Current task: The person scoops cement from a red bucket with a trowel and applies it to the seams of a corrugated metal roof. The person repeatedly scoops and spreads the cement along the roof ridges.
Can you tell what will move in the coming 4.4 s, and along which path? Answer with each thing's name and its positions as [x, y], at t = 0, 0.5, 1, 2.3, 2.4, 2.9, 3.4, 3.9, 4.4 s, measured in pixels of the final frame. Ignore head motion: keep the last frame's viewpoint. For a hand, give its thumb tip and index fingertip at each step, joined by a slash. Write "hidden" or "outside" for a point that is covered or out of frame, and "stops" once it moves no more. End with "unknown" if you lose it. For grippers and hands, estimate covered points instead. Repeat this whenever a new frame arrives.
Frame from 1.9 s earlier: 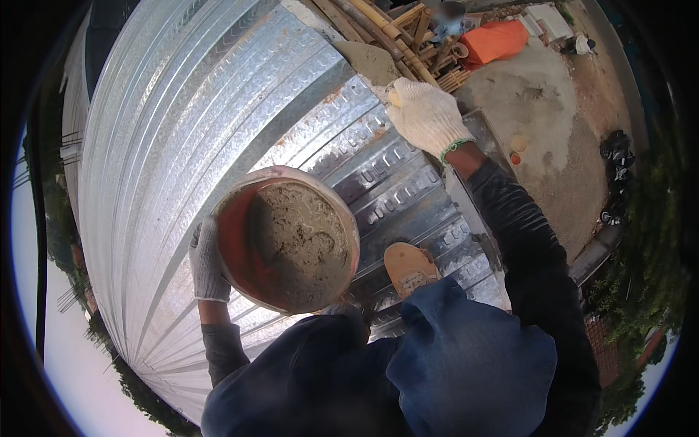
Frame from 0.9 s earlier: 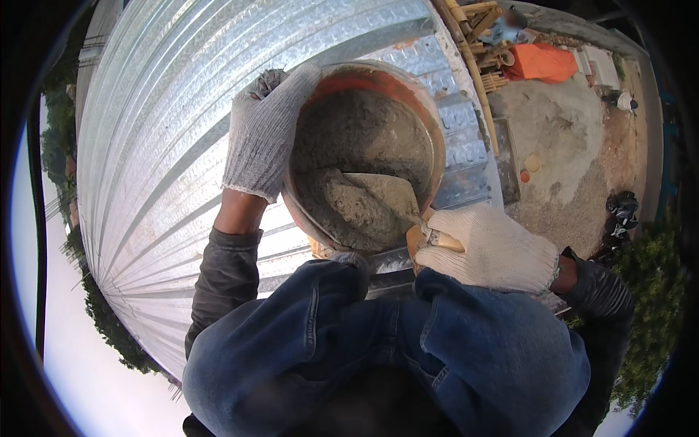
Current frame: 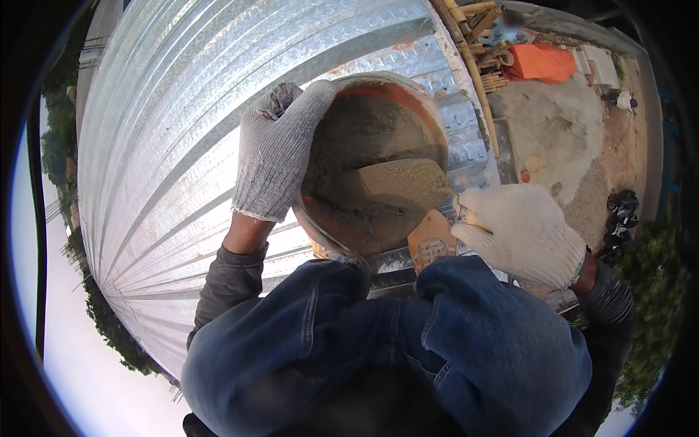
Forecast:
red cement bucket: [371, 165] [369, 163] [329, 166] [331, 171] [329, 171] [327, 173] [333, 169] [336, 169] [370, 166]
trowel with wooden handle: [415, 186] [390, 206] [440, 124] [446, 14] [440, 13] [440, 13] [452, 8] [443, 27] [477, 121]
left hand: [321, 94]/[319, 105] [314, 92]/[314, 103] [241, 112]/[255, 115] [246, 116]/[260, 125] [243, 121]/[259, 128] [245, 121]/[260, 127] [252, 110]/[265, 122] [255, 110]/[267, 122] [302, 101]/[308, 112]
right hand: [468, 229]/[478, 213] [435, 249]/[443, 233] [487, 192]/[491, 177] [452, 56]/[459, 50] [451, 57]/[458, 48] [445, 59]/[456, 47] [454, 50]/[457, 51] [444, 68]/[451, 65] [525, 197]/[531, 173]

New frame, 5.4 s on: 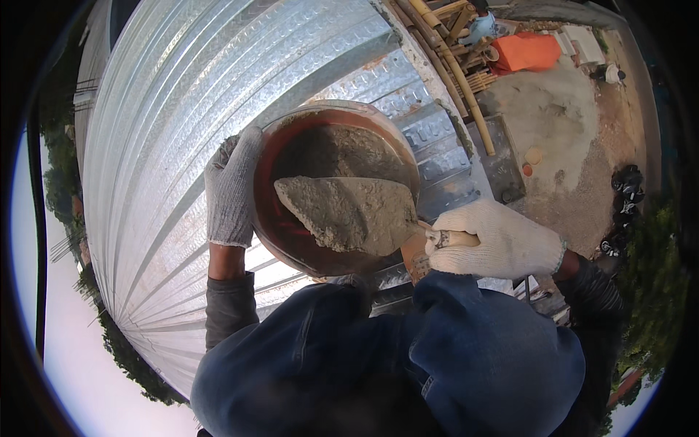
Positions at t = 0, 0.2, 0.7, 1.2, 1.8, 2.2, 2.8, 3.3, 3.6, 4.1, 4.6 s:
red cement bucket: [336, 184] [315, 190] [312, 199] [314, 190] [316, 194] [319, 188] [332, 190] [326, 191] stops
trowel with wooden handle: [374, 215] [432, 82] [387, 18] [414, 48] [394, 21] [396, 35] [404, 7] [401, 19] [404, 29] [421, 52] [431, 32]
left hand: [256, 127]/[270, 132] [222, 150]/[238, 150] [218, 170]/[234, 170] [227, 145]/[244, 155] [227, 151]/[242, 162] [237, 133]/[251, 145] [254, 128]/[264, 142] [243, 131]/[257, 146] [240, 130]/[253, 146] [245, 123]/[257, 139] [244, 131]/[257, 141]
right hand: [442, 260]/[442, 241] [479, 144]/[483, 131] [392, 61]/[402, 57] [429, 96]/[432, 91] [402, 63]/[406, 58] [407, 98]/[417, 84] [432, 49]/[437, 45] [420, 55]/[422, 53] [425, 66]/[426, 65] [448, 93]/[451, 90] [450, 77]/[453, 75]

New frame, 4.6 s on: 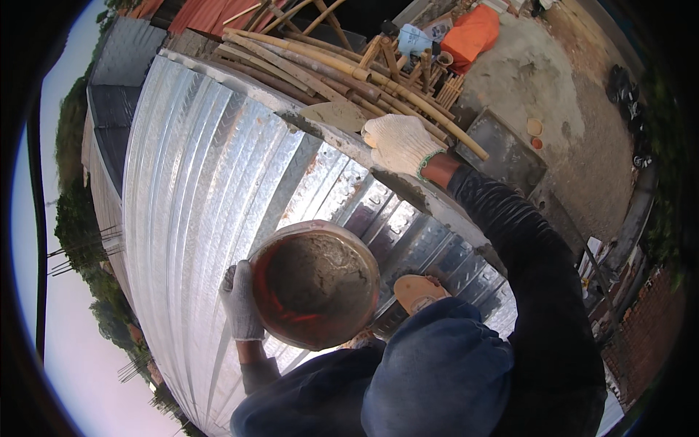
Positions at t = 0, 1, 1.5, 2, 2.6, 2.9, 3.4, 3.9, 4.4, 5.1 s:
trowel with wooden handle: [340, 117] [356, 145] [346, 233] [323, 262] [350, 295] [352, 265] [349, 309] [335, 268] [317, 108] [309, 129]
left hand: [242, 264]/[254, 267] [244, 258]/[254, 270] [253, 260]/[263, 273] [263, 254]/[272, 271] [262, 251]/[272, 258] [259, 257]/[272, 265] [252, 254]/[264, 256] [240, 255]/[253, 257] [247, 260]/[259, 270] [239, 265]/[253, 274]
right hand: [375, 145]/[378, 140] [394, 182]/[395, 171] [415, 274]/[409, 248] [378, 274]/[365, 258] [401, 315]/[406, 298] [406, 292]/[415, 276] [398, 331]/[400, 316] [397, 303]/[405, 281] [340, 137]/[347, 133] [356, 183]/[357, 169]

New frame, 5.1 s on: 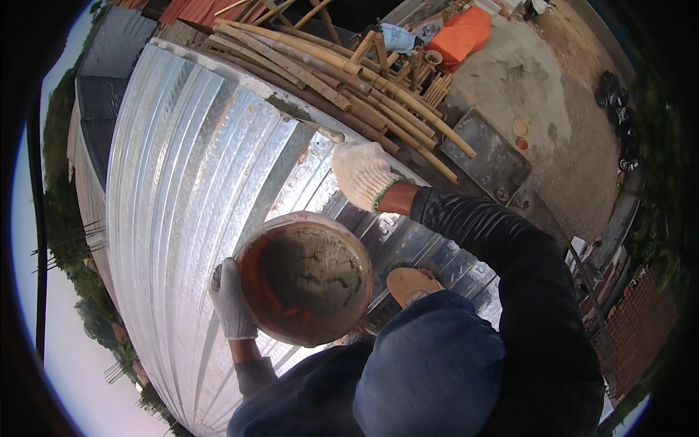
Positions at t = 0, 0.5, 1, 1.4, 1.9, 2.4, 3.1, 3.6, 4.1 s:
trowel with wooden handle: [304, 118] [294, 107] [323, 119] [297, 102] [323, 121] [291, 92] [331, 126] [320, 110] [308, 109]
right hand: [350, 175]/[351, 161] [323, 136]/[324, 131] [362, 146]/[364, 139] [328, 128]/[332, 124] [367, 153]/[366, 142] [319, 109]/[320, 102] [354, 162]/[368, 156] [346, 126]/[350, 126] [338, 137]/[340, 133]

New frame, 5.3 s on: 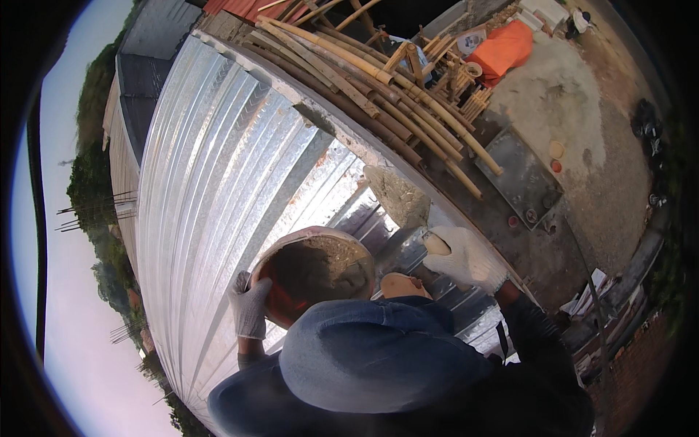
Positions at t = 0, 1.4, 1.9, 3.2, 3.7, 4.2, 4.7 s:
red cement bucket: [313, 280] [200, 128] [214, 141] [193, 118] [191, 120] [196, 111] [200, 118]
trowel with wooden handle: [403, 204] [368, 152] [364, 144] [210, 119] [196, 115] [210, 106] [204, 104]
left hand: [264, 281]/[262, 283] [174, 143]/[174, 141] [190, 158]/[197, 151] [174, 107]/[186, 113] [172, 113]/[184, 120] [181, 101]/[187, 115] [184, 105]/[186, 116]
right hand: [430, 258]/[436, 247] [369, 217]/[375, 200] [345, 218]/[361, 201] [220, 113]/[219, 109] [208, 92]/[208, 93] [227, 81]/[223, 79] [223, 99]/[223, 93]

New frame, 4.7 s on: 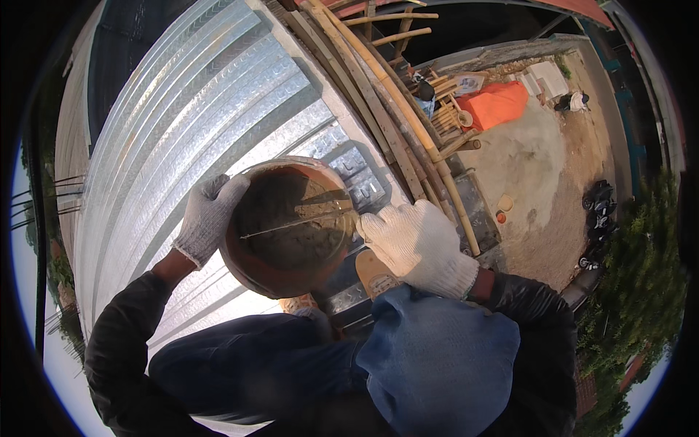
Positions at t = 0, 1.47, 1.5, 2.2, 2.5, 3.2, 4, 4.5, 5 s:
red cement bucket: [287, 226] [293, 230] [293, 230] [295, 222] [293, 223] [305, 220] [301, 220] [295, 220] [293, 220]
trowel with wooden handle: [313, 217] [322, 239] [321, 238] [344, 232] [347, 220] [339, 236] [339, 237] [403, 196] [401, 173]
left hand: [245, 177]/[243, 198] [252, 180]/[240, 209] [252, 180]/[240, 209] [248, 175]/[251, 190] [244, 173]/[250, 192] [254, 176]/[259, 190] [249, 174]/[255, 182] [234, 171]/[243, 182] [227, 174]/[238, 181]
right hand: [374, 245]/[371, 228] [368, 270]/[375, 254] [366, 269]/[375, 254] [389, 265]/[400, 248] [392, 256]/[401, 237] [374, 263]/[378, 247] [382, 272]/[391, 256] [433, 243]/[441, 238] [418, 204]/[435, 203]

